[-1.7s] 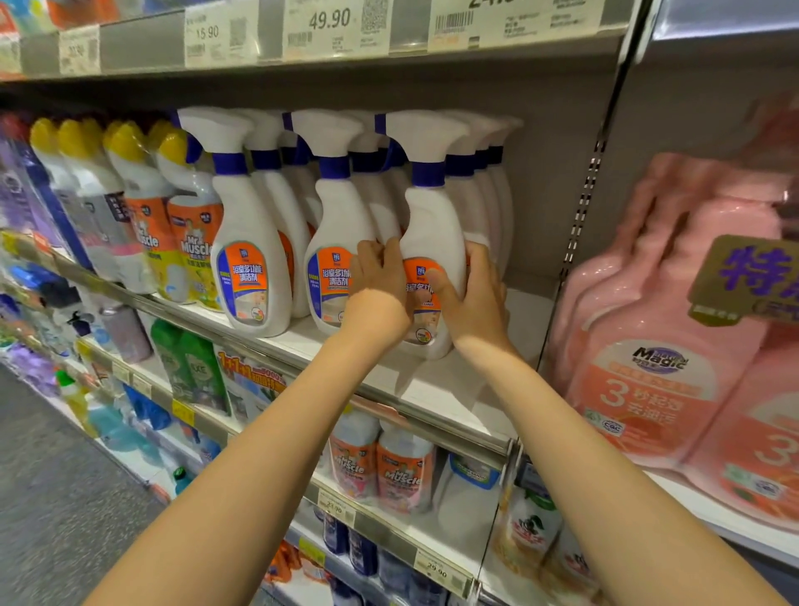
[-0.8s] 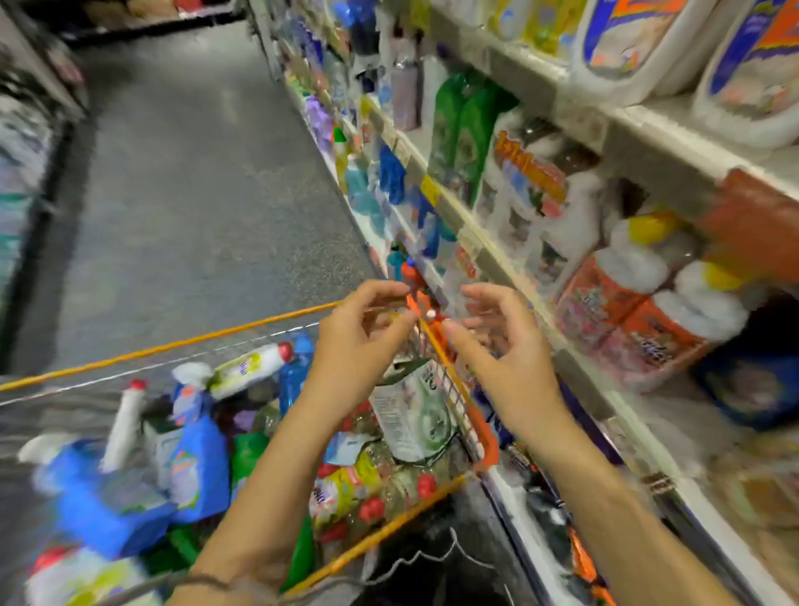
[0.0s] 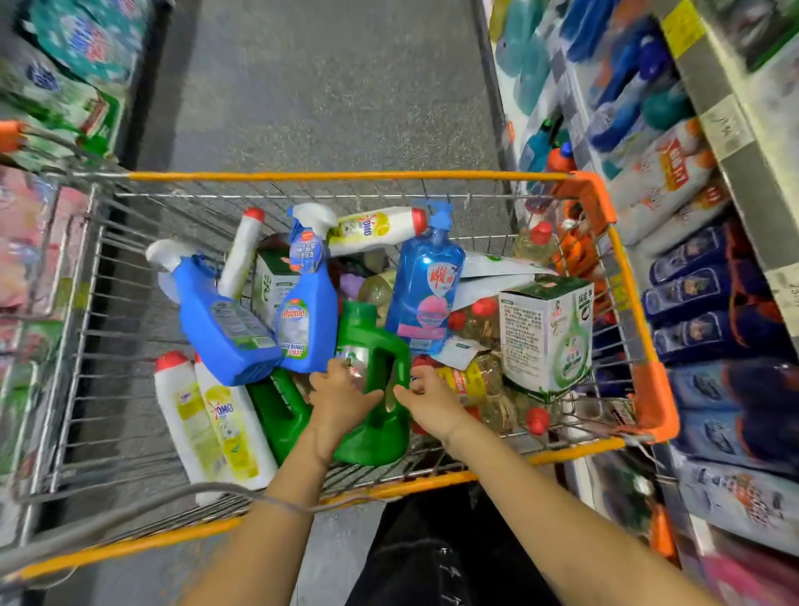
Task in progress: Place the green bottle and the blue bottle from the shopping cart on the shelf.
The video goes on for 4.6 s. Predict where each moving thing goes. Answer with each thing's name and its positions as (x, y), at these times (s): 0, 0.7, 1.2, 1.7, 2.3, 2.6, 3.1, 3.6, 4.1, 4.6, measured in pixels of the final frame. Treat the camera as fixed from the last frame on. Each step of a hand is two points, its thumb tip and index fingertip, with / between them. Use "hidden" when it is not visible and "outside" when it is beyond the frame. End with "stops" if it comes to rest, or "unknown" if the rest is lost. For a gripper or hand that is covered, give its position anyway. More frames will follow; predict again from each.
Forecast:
green jug with handle: (368, 387) (376, 386) (414, 378) (491, 338) (785, 531) outside hidden hidden hidden hidden
left hand: (382, 392)/(342, 365) (388, 396)/(346, 367) (387, 341)/(404, 352) (483, 286)/(480, 302) outside unknown
right hand: (394, 382)/(405, 371) (377, 361)/(383, 352) (440, 337)/(444, 353) (592, 286)/(574, 276) unknown

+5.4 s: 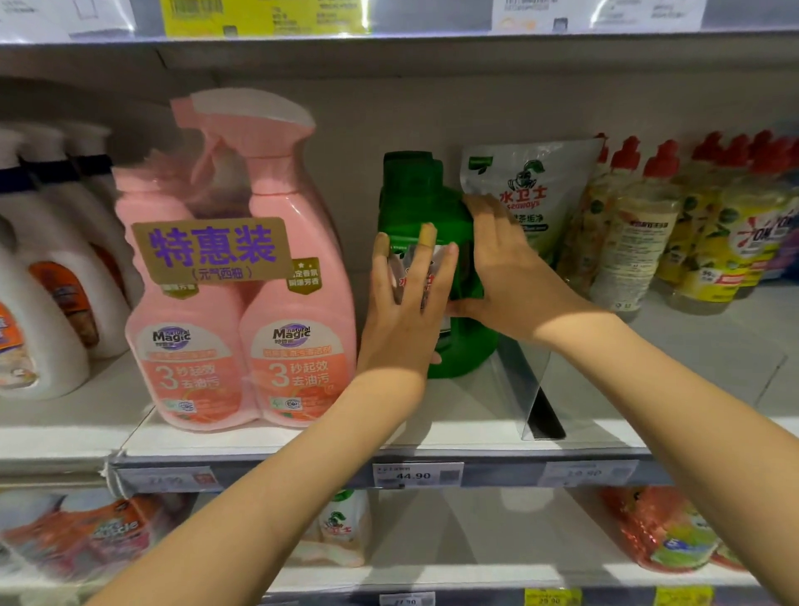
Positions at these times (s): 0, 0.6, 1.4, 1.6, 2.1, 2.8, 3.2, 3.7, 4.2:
green jug with handle: (437, 277) (423, 300) stops
left hand: (443, 359)/(434, 239) (451, 334)/(440, 279) outside outside unknown
right hand: (438, 309)/(460, 194) (445, 307)/(451, 248) outside outside unknown

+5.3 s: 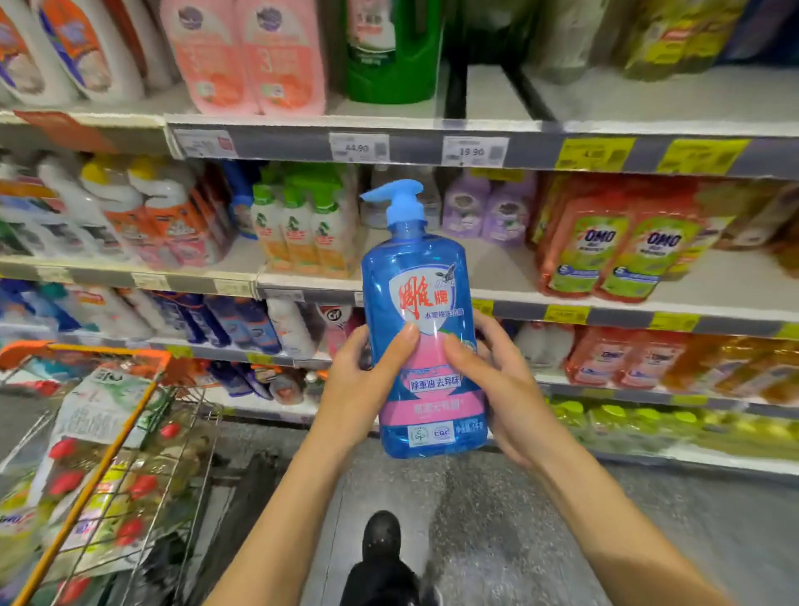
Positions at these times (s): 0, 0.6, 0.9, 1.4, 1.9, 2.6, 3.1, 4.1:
blue pump bottle of dish soap: (423, 340) (642, 287) (733, 284) outside outside outside outside outside
left hand: (424, 325)/(411, 325) (650, 280)/(618, 277) (746, 280)/(703, 274) outside outside outside outside outside/(779, 11)
right hand: (435, 342)/(443, 312) (655, 289)/(659, 277) (751, 299)/(744, 279) outside outside outside outside outside

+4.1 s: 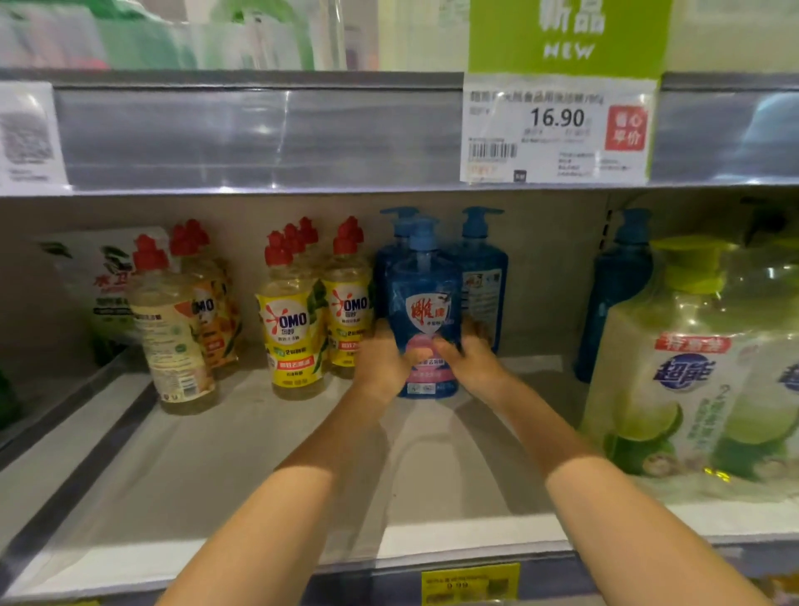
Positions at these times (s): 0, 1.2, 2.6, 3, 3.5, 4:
blue pump bottle of dish soap: (477, 285) (474, 292) (481, 305) (491, 301) (498, 299) (485, 288)
left hand: (426, 346)/(404, 325) (418, 338)/(380, 311) (415, 360)/(390, 348) (483, 347)/(471, 323) (495, 343)/(468, 315) (486, 354)/(477, 327)
right hand: (434, 335)/(442, 315) (465, 316)/(493, 306) (468, 331)/(500, 307) (474, 347)/(504, 337) (480, 339)/(518, 303) (481, 333)/(527, 304)

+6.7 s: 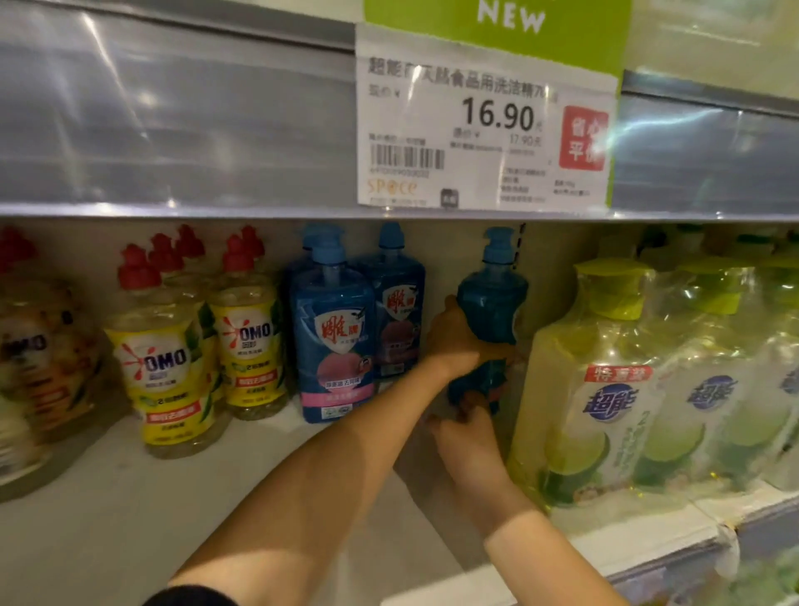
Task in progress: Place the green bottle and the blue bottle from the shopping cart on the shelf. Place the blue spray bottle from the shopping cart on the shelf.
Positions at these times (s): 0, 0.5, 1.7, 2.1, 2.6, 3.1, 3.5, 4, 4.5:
blue pump bottle of dish soap: (488, 327) (430, 362) (415, 374) (424, 343) (411, 330) (412, 330) (421, 355) hidden hidden
left hand: (515, 351)/(468, 308) (454, 384)/(432, 332) (385, 384)/(378, 371) (389, 353)/(380, 345) (390, 372)/(379, 388) (377, 377)/(371, 365) (263, 457)/(265, 447) unknown
right hand: (420, 415)/(436, 393) (416, 429)/(447, 380) (396, 416)/(426, 361) (411, 380)/(412, 352) (402, 371)/(418, 334) (391, 368)/(405, 357) (310, 472)/(317, 446) unknown

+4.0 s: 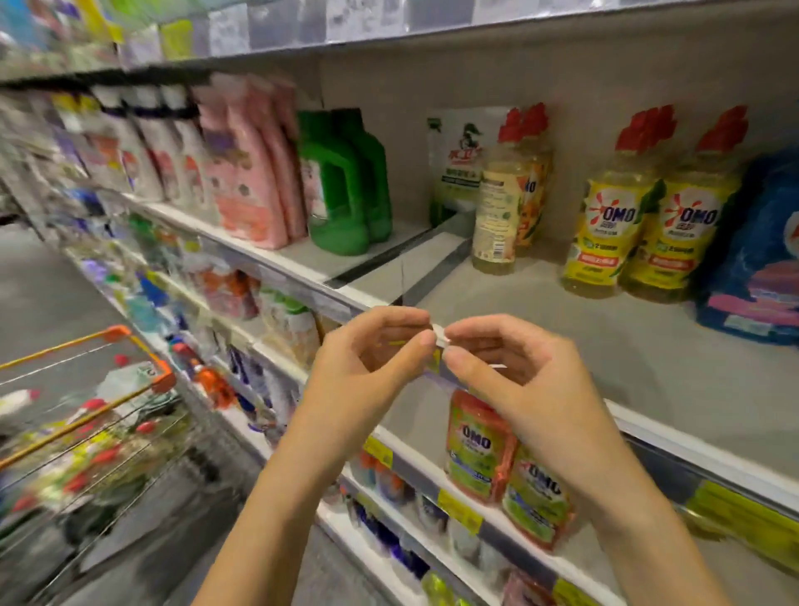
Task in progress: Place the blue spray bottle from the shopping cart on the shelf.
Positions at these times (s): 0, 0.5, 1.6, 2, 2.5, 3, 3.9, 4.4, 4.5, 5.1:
blue spray bottle with white trigger: hidden outside outside outside outside outside (49, 322) (141, 308) (160, 308) (239, 305)
left hand: (434, 339)/(436, 324) outside outside outside outside outside (6, 324)/(28, 323) (103, 312)/(122, 301) (122, 312)/(143, 302) (222, 322)/(231, 306)
right hand: (445, 354)/(440, 337) outside outside outside outside outside (5, 335)/(31, 319) (108, 324)/(149, 300) (135, 328)/(162, 302) (211, 321)/(239, 305)

